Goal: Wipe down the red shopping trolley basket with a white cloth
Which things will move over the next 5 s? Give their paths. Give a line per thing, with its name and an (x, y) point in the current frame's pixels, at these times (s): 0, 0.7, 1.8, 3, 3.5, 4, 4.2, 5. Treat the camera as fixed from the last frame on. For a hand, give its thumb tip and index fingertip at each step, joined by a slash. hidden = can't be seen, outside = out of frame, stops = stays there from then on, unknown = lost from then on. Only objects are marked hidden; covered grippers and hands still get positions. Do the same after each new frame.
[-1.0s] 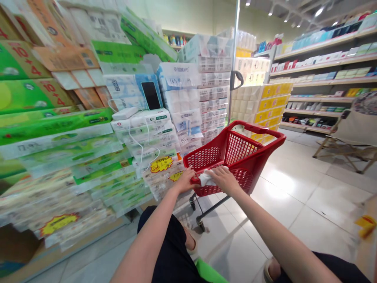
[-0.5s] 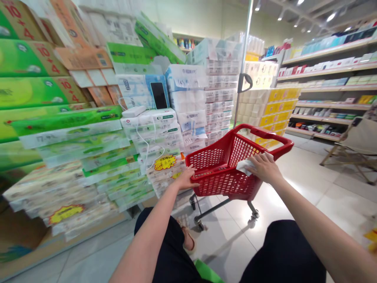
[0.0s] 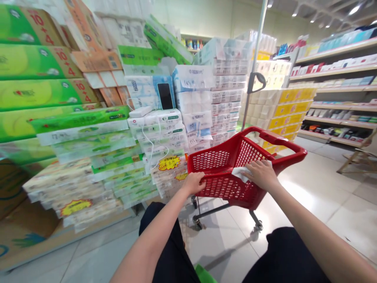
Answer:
red shopping trolley: (237, 170) (245, 166) (240, 173) (240, 172) (241, 170) (243, 168) (246, 170) (252, 175)
white cloth: (242, 173) (222, 175) (235, 176) (216, 179) (272, 161) (223, 180) (232, 181) (241, 206)
left hand: (205, 183)/(205, 180) (206, 180)/(201, 179) (202, 183)/(201, 179) (203, 182)/(202, 178) (206, 182)/(204, 178) (211, 187)/(211, 179) (214, 192)/(215, 180) (218, 193)/(222, 182)
right hand: (243, 172)/(248, 169) (222, 175)/(225, 173) (235, 176)/(238, 174) (226, 180)/(216, 171) (284, 167)/(281, 154) (226, 182)/(224, 173) (234, 177)/(234, 175) (240, 203)/(244, 203)

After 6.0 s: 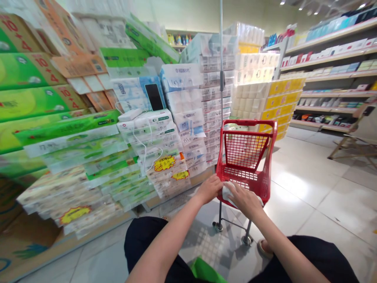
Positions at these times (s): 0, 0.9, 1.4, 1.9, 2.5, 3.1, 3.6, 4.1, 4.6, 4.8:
red shopping trolley: (244, 167) (236, 172) (235, 173) (232, 177) (227, 182) (230, 178) stops
white cloth: (230, 194) (214, 196) (201, 185) (207, 175) (207, 163) (199, 189) (210, 202) (216, 207) (204, 200) (198, 195)
left hand: (222, 191)/(225, 187) (219, 202)/(224, 199) (201, 190)/(201, 190) (200, 177)/(199, 169) (204, 165)/(201, 157) (191, 194)/(189, 182) (205, 220)/(203, 201) (226, 217)/(225, 212) (203, 211)/(205, 201) (194, 203)/(197, 194)
right hand: (230, 194)/(227, 185) (243, 197)/(238, 196) (239, 202)/(236, 203) (239, 209)/(243, 215) (222, 228)/(231, 219) (230, 212)/(234, 209) (230, 210)/(234, 209) (230, 205)/(231, 207) (235, 205)/(236, 210) (235, 205)/(236, 209)

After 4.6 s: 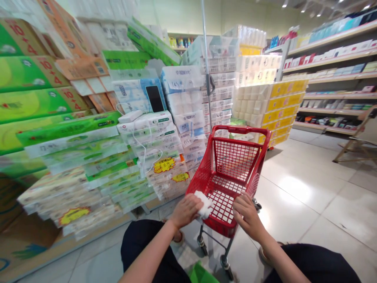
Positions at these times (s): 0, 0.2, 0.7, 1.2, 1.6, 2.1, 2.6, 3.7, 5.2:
red shopping trolley: (229, 181) (228, 181) (227, 180) (228, 179) (228, 178) (228, 175) (228, 166) (234, 165) (234, 172)
white cloth: (203, 204) (196, 199) (228, 219) (215, 220) (228, 198) (253, 154) (246, 158) (240, 168) (244, 170)
left hand: (201, 216)/(204, 205) (193, 208)/(196, 198) (235, 233)/(235, 219) (208, 204)/(211, 200) (211, 204)/(208, 208) (204, 200)/(201, 204) (199, 178)/(199, 176) (203, 178)/(201, 177) (202, 186)/(200, 184)
right hand: (235, 211)/(236, 216) (235, 210)/(235, 215) (237, 208)/(232, 206) (213, 224)/(211, 215) (240, 221)/(228, 214) (251, 160)/(251, 157) (235, 167)/(234, 163) (232, 167)/(237, 163) (247, 174)/(242, 165)

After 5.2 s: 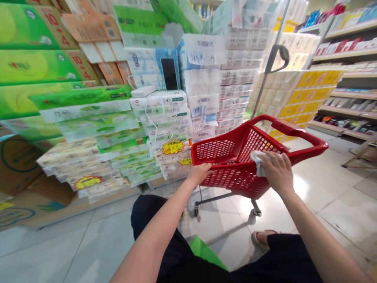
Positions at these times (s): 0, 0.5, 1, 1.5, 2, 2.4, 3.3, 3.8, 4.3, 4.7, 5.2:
white cloth: (260, 161) (240, 162) (269, 156) (241, 162) (244, 160) (248, 160) (260, 157) (227, 166) (223, 170) (232, 164) (221, 163)
left hand: (212, 172)/(209, 169) (213, 173)/(210, 171) (213, 173)/(210, 170) (214, 172)/(211, 170) (215, 172)/(213, 168) (214, 171)/(211, 169) (215, 171)/(211, 168) (215, 171)/(214, 168) (221, 172)/(222, 162) (233, 167)/(232, 158) (213, 172)/(222, 165)
right hand: (263, 165)/(258, 155) (241, 169)/(239, 161) (264, 168)/(261, 154) (247, 175)/(237, 161) (243, 176)/(237, 160) (253, 173)/(244, 158) (262, 171)/(255, 155) (227, 179)/(223, 163) unknown

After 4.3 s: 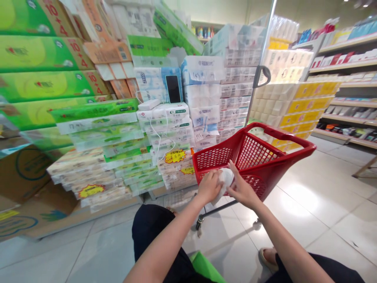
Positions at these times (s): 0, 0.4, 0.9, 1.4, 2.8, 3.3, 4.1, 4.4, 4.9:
white cloth: (224, 180) (233, 174) (222, 173) (206, 182) (228, 191) (213, 185) (213, 183) (223, 199) (213, 188)
left hand: (222, 182)/(223, 171) (234, 177)/(233, 168) (215, 182)/(224, 175) (215, 184)/(220, 173) (224, 199)/(228, 187) (209, 188)/(214, 181) (211, 189)/(216, 181) (235, 209)/(233, 195) (210, 193)/(215, 185)

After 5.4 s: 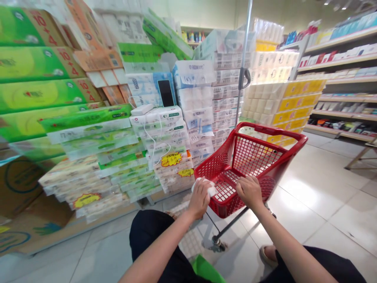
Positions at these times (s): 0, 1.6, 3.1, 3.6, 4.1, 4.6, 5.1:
red shopping trolley: (244, 170) hidden (247, 179) (246, 178) (239, 178) (233, 180) (231, 176)
white cloth: (206, 187) (221, 201) (226, 188) (222, 163) (211, 194) (203, 186) (198, 168)
left hand: (210, 196)/(215, 186) (214, 205)/(221, 199) (219, 189)/(228, 185) (219, 166)/(226, 163) (207, 203)/(216, 195) (199, 191)/(207, 186) (194, 173)/(201, 168)

